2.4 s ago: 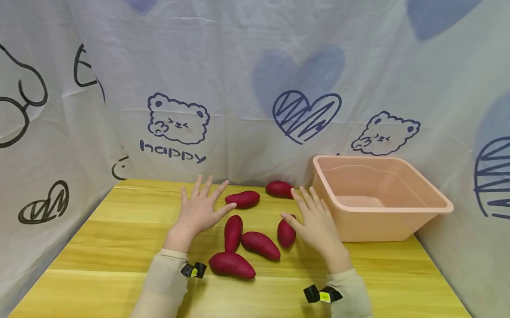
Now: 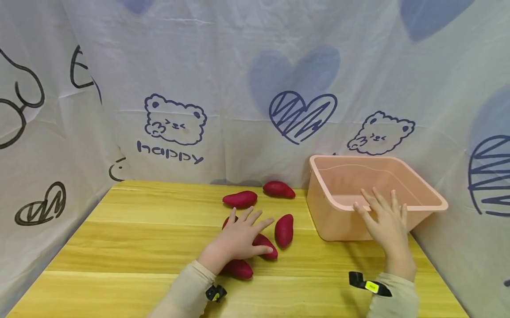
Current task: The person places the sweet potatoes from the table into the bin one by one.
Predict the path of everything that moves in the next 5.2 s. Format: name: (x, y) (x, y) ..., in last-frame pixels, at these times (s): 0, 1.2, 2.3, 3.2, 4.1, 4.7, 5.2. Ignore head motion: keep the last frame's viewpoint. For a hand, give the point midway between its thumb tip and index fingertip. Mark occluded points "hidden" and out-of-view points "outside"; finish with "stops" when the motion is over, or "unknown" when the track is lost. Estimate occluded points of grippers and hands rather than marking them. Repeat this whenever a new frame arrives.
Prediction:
purple-red sweet potato: (261, 246) (259, 249) (265, 239) (266, 209) (292, 189) (316, 178) (334, 172)
left hand: (270, 230) (267, 244) (270, 238) (271, 210) (296, 191) (315, 180) (330, 173)

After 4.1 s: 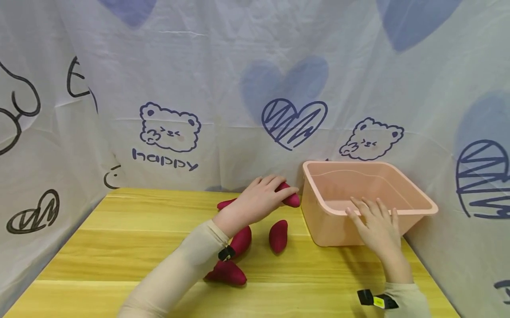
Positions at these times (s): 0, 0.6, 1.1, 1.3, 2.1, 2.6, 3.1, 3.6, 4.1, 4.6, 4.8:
purple-red sweet potato: (284, 193) (307, 182) (324, 175) (328, 172) (346, 173) (343, 177) (341, 179) (336, 203) stops
left hand: (288, 195) (307, 184) (322, 178) (327, 175) (343, 173) (341, 179) (339, 179) (340, 181) (338, 179) (330, 181) (325, 180)

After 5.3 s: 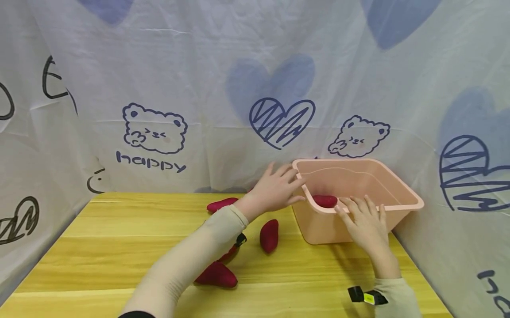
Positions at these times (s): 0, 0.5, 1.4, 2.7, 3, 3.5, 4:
left hand: (301, 188) (284, 202) (257, 227) (234, 264) (231, 271) (227, 273) (227, 270)

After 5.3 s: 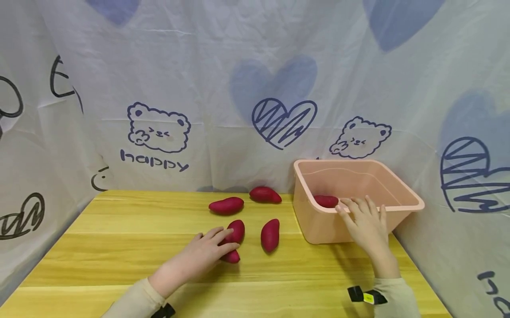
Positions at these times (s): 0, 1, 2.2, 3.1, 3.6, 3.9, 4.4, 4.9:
purple-red sweet potato: (218, 251) (235, 222) (272, 186) (300, 179) (311, 176) (315, 175) (320, 176) (323, 177)
left hand: (232, 245) (245, 217) (279, 188) (306, 178) (317, 176) (318, 176) (327, 182) (327, 178)

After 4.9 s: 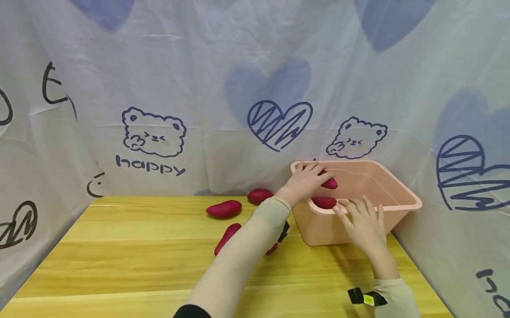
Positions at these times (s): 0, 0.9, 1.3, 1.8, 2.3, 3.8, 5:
purple-red sweet potato: (320, 178) (324, 201) stops
left hand: (324, 179) (320, 175) (320, 175) (315, 179) (313, 181) (276, 209) (247, 234)

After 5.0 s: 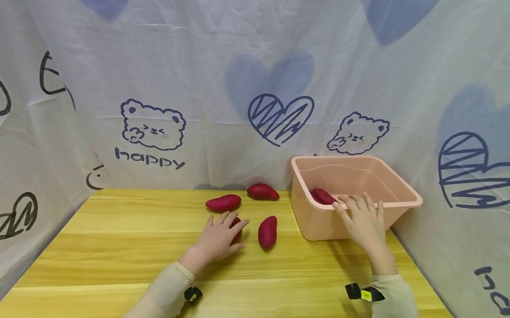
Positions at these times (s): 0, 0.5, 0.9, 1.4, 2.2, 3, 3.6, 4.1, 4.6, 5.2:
purple-red sweet potato: (231, 232) (230, 232) (230, 232) (230, 232) (230, 230) (236, 222) (248, 205) (262, 194) (276, 181) (290, 173)
left hand: (246, 229) (240, 230) (238, 229) (239, 229) (239, 229) (241, 220) (251, 207) (263, 197) (278, 188) (288, 181)

